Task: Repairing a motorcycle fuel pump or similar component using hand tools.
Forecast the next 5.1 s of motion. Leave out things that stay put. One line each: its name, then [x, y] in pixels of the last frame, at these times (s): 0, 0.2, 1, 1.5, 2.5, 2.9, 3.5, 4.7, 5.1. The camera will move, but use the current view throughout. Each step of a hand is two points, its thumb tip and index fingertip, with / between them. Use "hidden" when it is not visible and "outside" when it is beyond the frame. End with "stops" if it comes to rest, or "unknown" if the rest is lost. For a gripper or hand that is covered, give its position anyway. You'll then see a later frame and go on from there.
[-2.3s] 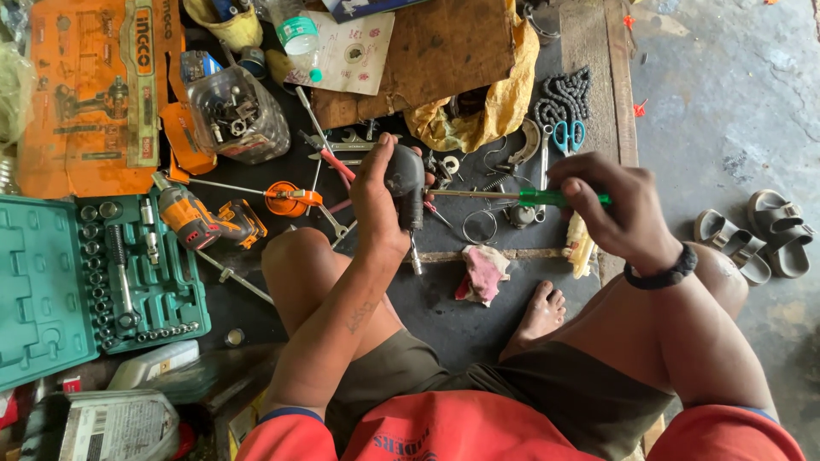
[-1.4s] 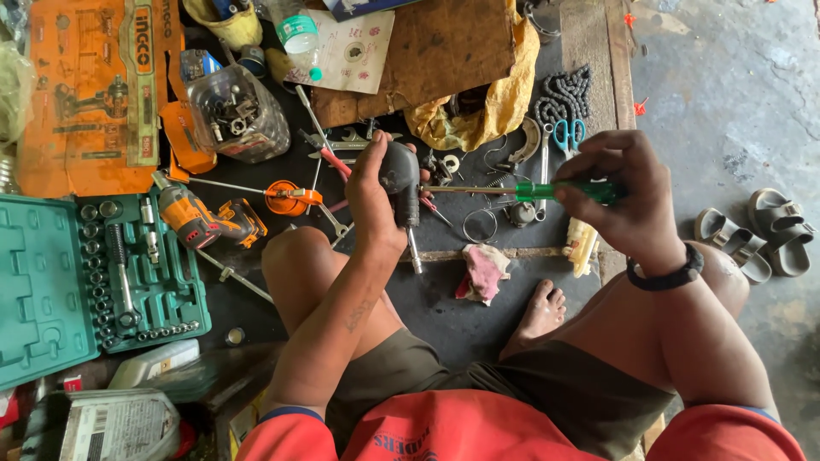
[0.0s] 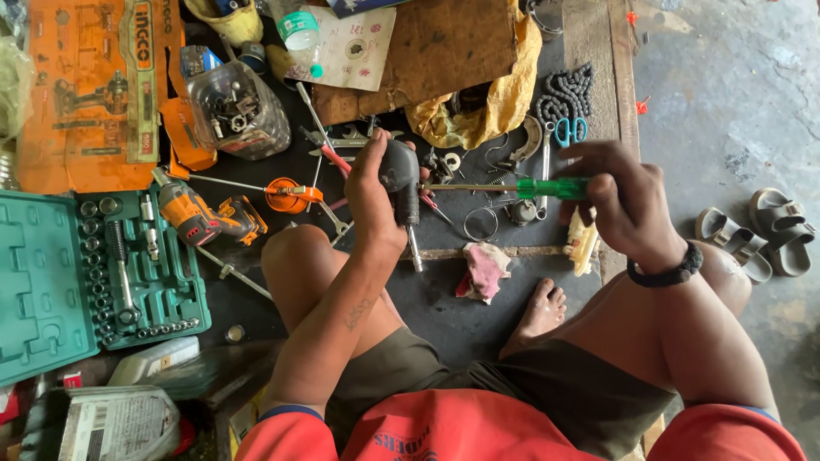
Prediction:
right hand: [589, 184]/[568, 158] [555, 201]/[574, 170] [571, 186]/[579, 156] [582, 191]/[578, 156] [575, 189]/[572, 158] [551, 204]/[572, 184] [556, 197]/[584, 158] [583, 175]/[569, 152] [560, 203]/[577, 174]

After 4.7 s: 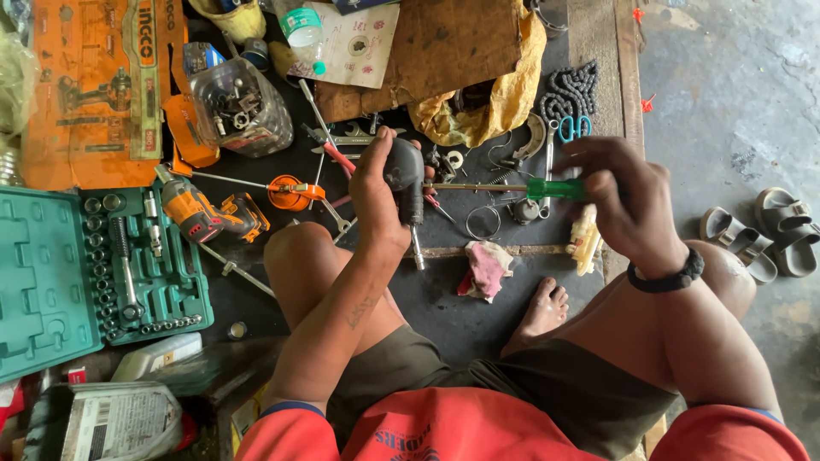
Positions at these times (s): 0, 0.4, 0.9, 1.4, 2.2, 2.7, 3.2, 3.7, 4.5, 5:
right hand: [587, 173]/[572, 150] [563, 201]/[580, 172] [551, 205]/[568, 184] [566, 191]/[582, 160] [577, 190]/[574, 150] [592, 183]/[576, 155] [572, 195]/[581, 153] [551, 216]/[568, 173] [585, 176]/[573, 156] [587, 172]/[578, 147]

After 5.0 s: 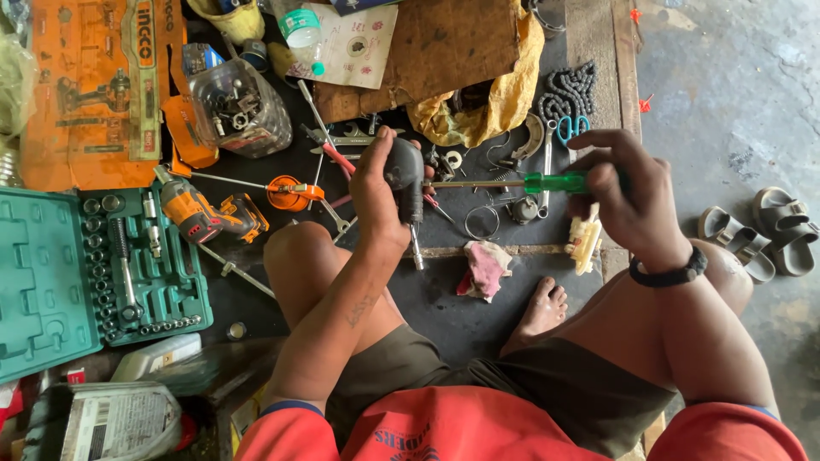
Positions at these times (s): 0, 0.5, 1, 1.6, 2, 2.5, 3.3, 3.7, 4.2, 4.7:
right hand: [587, 171]/[578, 147] [555, 204]/[569, 157] [552, 207]/[572, 169] [569, 197]/[573, 158] [545, 205]/[564, 180] [558, 184]/[572, 164] [560, 194]/[575, 166] [572, 175]/[561, 162] [586, 190]/[563, 177] [553, 206]/[561, 171]

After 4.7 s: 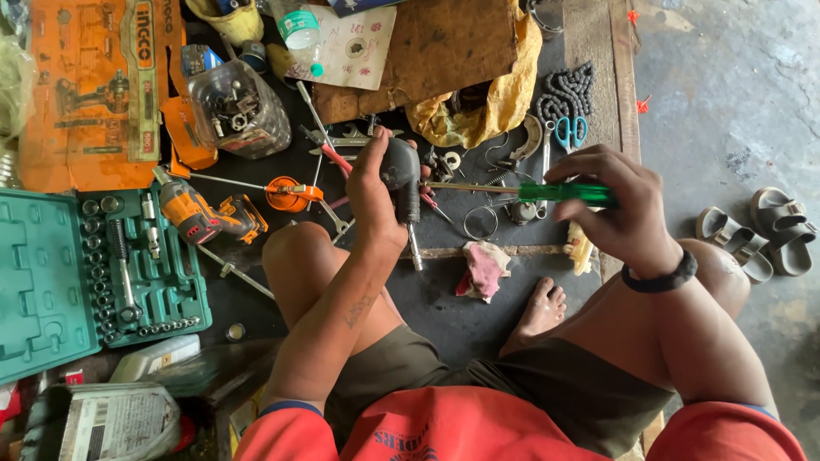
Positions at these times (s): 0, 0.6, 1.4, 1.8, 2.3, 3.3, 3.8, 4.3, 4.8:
black rounded motor housing: [402, 172] [402, 172] [403, 174] [402, 171] [402, 172] [456, 173] [449, 174] [434, 165] [429, 165]
green-handled screwdriver: [524, 191] [523, 193] [526, 190] [525, 193] [526, 189] [516, 183] [525, 192] [535, 219] [533, 200]
long thin screw: hidden [431, 183] [432, 186] [432, 185] [433, 184] [461, 187] [475, 188] [494, 176] [498, 176]
left hand: [378, 132]/[391, 136] [378, 131]/[392, 133] [379, 132]/[394, 135] [378, 131]/[392, 136] [378, 131]/[392, 137] [429, 154]/[433, 128] [415, 148]/[433, 134] [401, 141]/[415, 121] [391, 139]/[410, 124]
right hand: [550, 206]/[558, 171] [544, 210]/[555, 197] [549, 196]/[564, 163] [550, 205]/[574, 171] [556, 193]/[576, 159] [483, 180]/[486, 180] [482, 197]/[485, 184] [512, 160]/[510, 182] [518, 142]/[510, 165]

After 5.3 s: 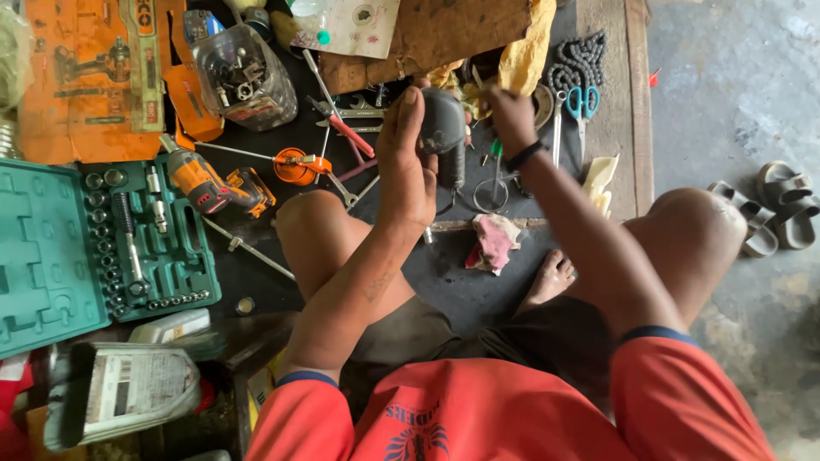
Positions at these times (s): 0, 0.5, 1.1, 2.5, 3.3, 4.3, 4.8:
black rounded motor housing: [443, 129] [452, 130] [459, 131] [414, 145] stops
green-handled screwdriver: [496, 151] [486, 198] [621, 46] [531, 157] [534, 156] stops
left hand: [408, 98]/[424, 83] [436, 109]/[442, 81] [434, 116]/[442, 88] [385, 111]/[403, 118] stops
right hand: [487, 87]/[483, 100] [489, 142]/[488, 153] [716, 17]/[716, 8] [578, 147]/[551, 157] [575, 156]/[558, 147] [580, 151]/[581, 125] [582, 153]/[588, 127]

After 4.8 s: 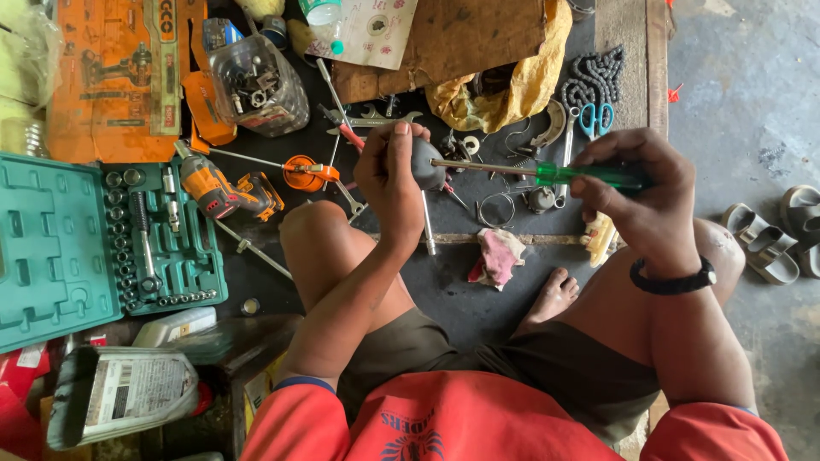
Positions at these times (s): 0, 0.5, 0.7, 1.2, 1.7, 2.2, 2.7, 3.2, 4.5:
right hand: [588, 177]/[596, 151] [574, 180]/[581, 166] [611, 153]/[581, 155] [609, 156]/[577, 160] [615, 154]/[582, 158] [610, 148]/[583, 148] [605, 151]/[584, 157] [613, 151]/[586, 158] [563, 192]/[589, 169]

